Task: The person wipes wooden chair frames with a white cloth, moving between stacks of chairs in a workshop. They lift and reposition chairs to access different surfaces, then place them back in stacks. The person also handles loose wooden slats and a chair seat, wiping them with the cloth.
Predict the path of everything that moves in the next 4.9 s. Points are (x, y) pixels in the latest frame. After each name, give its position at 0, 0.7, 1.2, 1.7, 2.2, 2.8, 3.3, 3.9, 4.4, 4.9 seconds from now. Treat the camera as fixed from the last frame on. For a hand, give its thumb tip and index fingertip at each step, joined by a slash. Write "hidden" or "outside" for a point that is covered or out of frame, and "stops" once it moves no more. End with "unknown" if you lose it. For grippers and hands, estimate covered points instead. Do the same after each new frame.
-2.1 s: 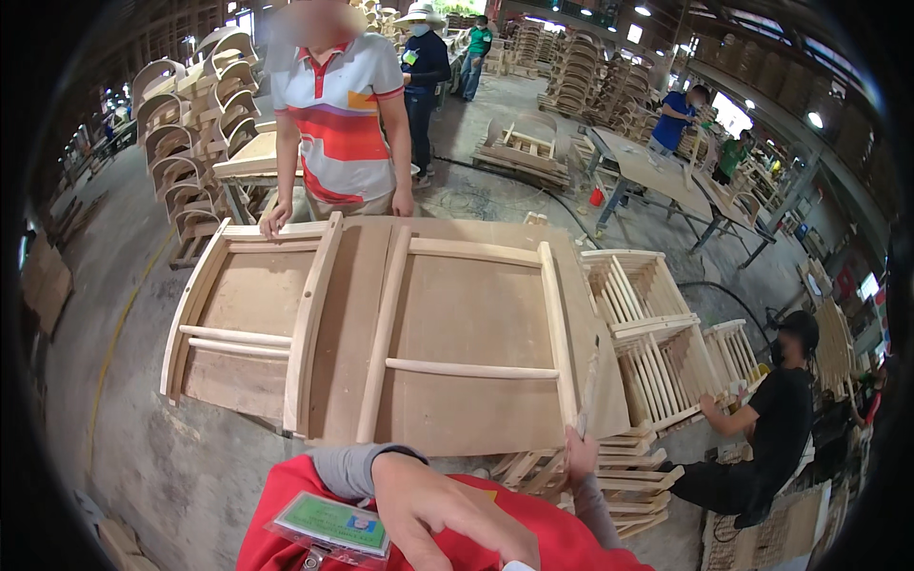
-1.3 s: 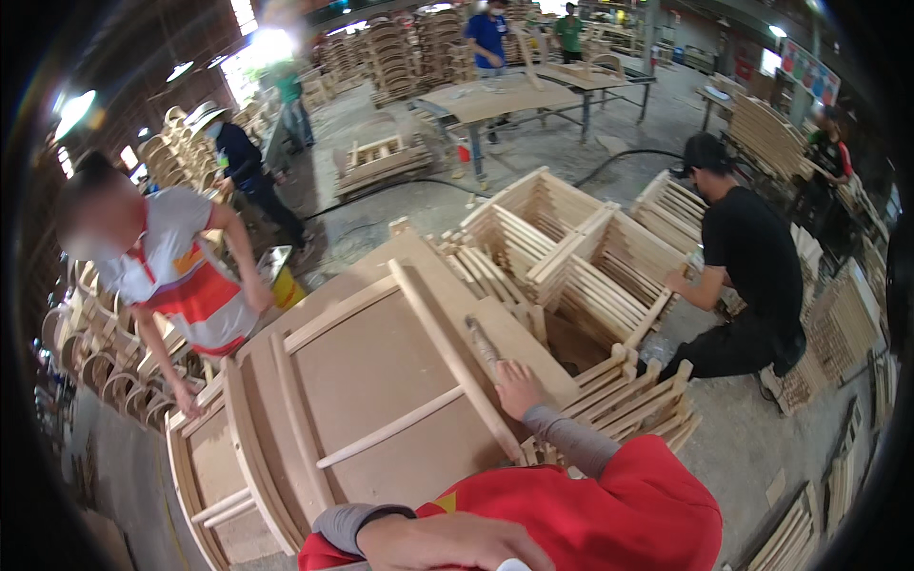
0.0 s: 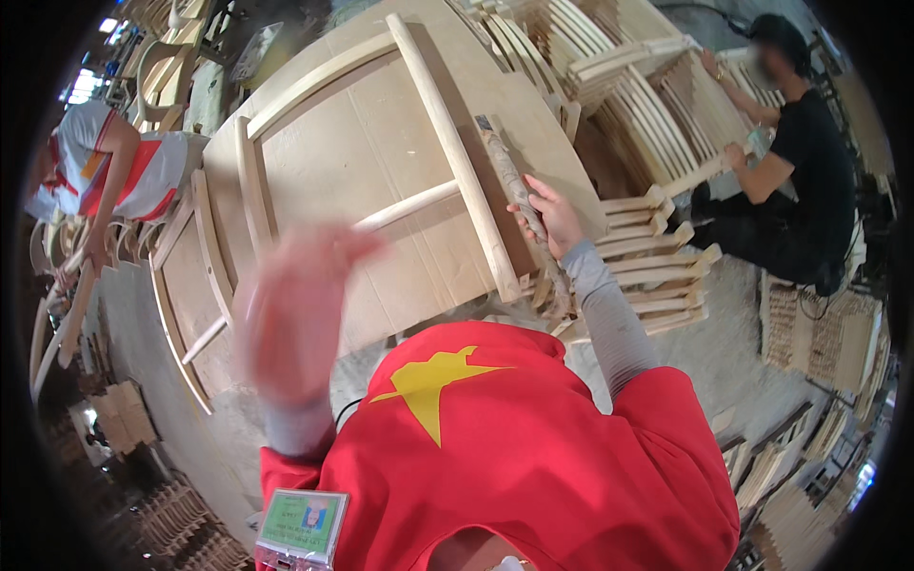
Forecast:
wooden chair back frame: (393, 214) (344, 258) (353, 262) stops
scraping knife with long wrapped handle: (526, 211) (532, 272) (517, 260) (500, 276) (509, 271) (511, 271) (502, 251) (505, 264) (501, 269) (511, 270)
left hand: (275, 294)/(342, 263) (428, 212)/(416, 221) stops
right hand: (531, 192)/(521, 177) (544, 290)/(537, 256) (536, 294)/(528, 253) (510, 309)/(510, 266) (528, 303)/(523, 261) (514, 286)/(510, 254) (513, 282)/(510, 239) (523, 297)/(518, 252) (509, 306)/(509, 262) (526, 293)/(522, 255)

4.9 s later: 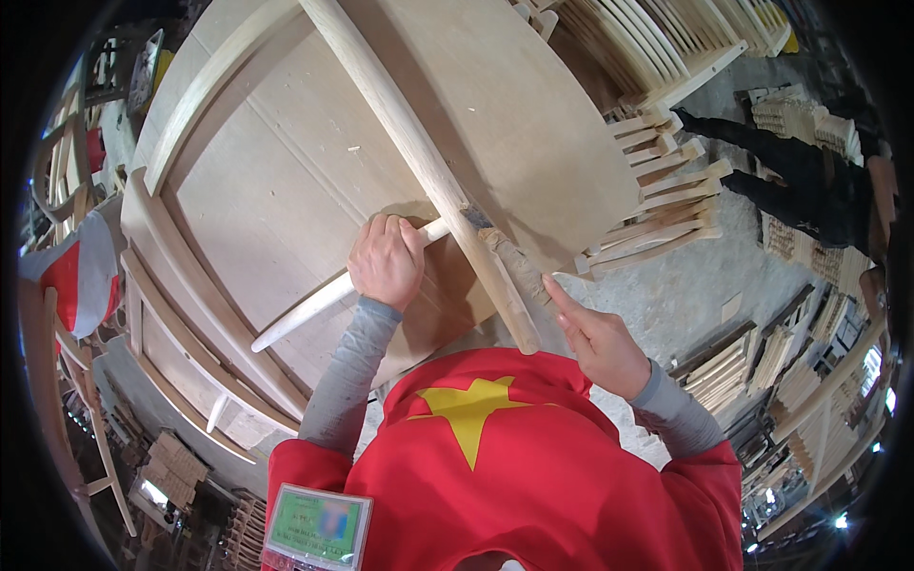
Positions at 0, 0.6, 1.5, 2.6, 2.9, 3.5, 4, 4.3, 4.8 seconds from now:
scraping knife with long wrapped handle: (543, 293) (529, 291) (534, 291) (539, 308) (520, 304) (518, 292) (529, 302) (519, 294) (526, 304)
right hand: (566, 319)/(554, 271) (546, 327)/(539, 277) (553, 322)/(544, 272) (563, 348)/(556, 297) (538, 341)/(536, 290) (539, 339)/(537, 285) (556, 349)/(547, 291) (538, 336)/(535, 283) (547, 346)/(541, 291)

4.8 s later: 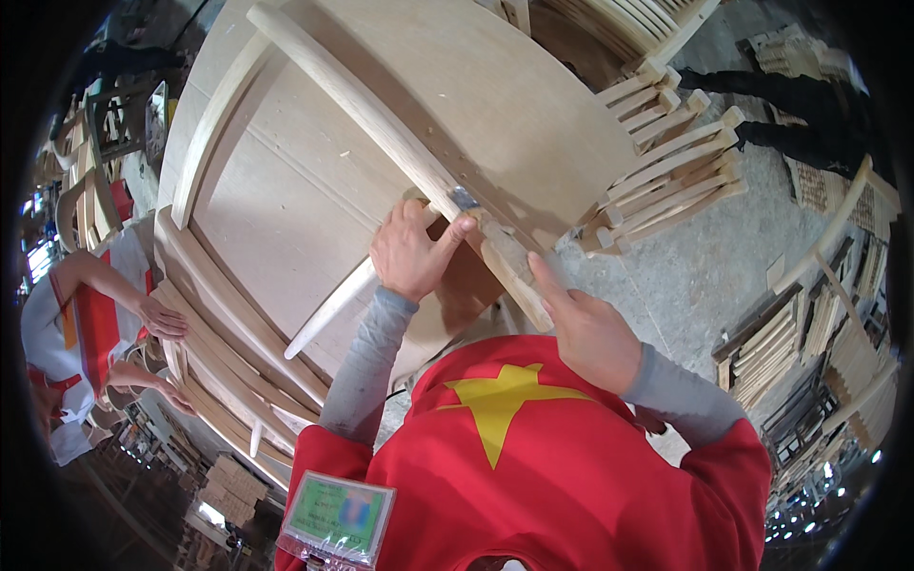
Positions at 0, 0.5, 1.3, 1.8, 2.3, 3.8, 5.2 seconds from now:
wooden chair back frame: (351, 287) (351, 292) (337, 302) (346, 297) (355, 293) (387, 269) (233, 308)
scraping knife with long wrapped handle: (527, 274) (588, 243) (589, 217) (585, 221) (587, 235) (485, 81) (590, 349)
left hand: (472, 226)/(429, 221) (436, 237)/(441, 203) (395, 223)/(396, 180) (435, 236)/(453, 194) (428, 250)/(444, 209) (397, 101)/(331, 86) (376, 308)/(378, 281)
right hand: (556, 316)/(540, 259) (595, 265)/(594, 225) (594, 234)/(586, 223) (591, 237)/(583, 223) (593, 259)/(585, 225) (489, 99)/(484, 66) (611, 356)/(586, 348)

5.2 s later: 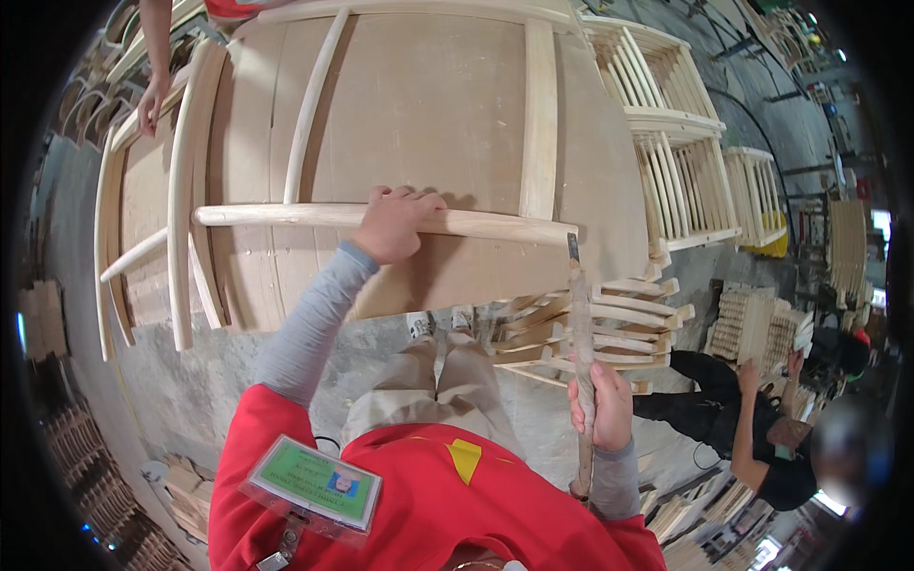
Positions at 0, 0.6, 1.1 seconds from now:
wooden chair back frame: (310, 107) (354, 82) (408, 57)
scraping knife with long wrapped handle: (583, 357) (612, 321) (560, 330)
left hand: (411, 230)/(437, 211) (512, 293)/(487, 254) (516, 335)/(512, 287)
right hand: (601, 364)/(575, 358) (627, 330)/(602, 325) (568, 346)/(554, 341)

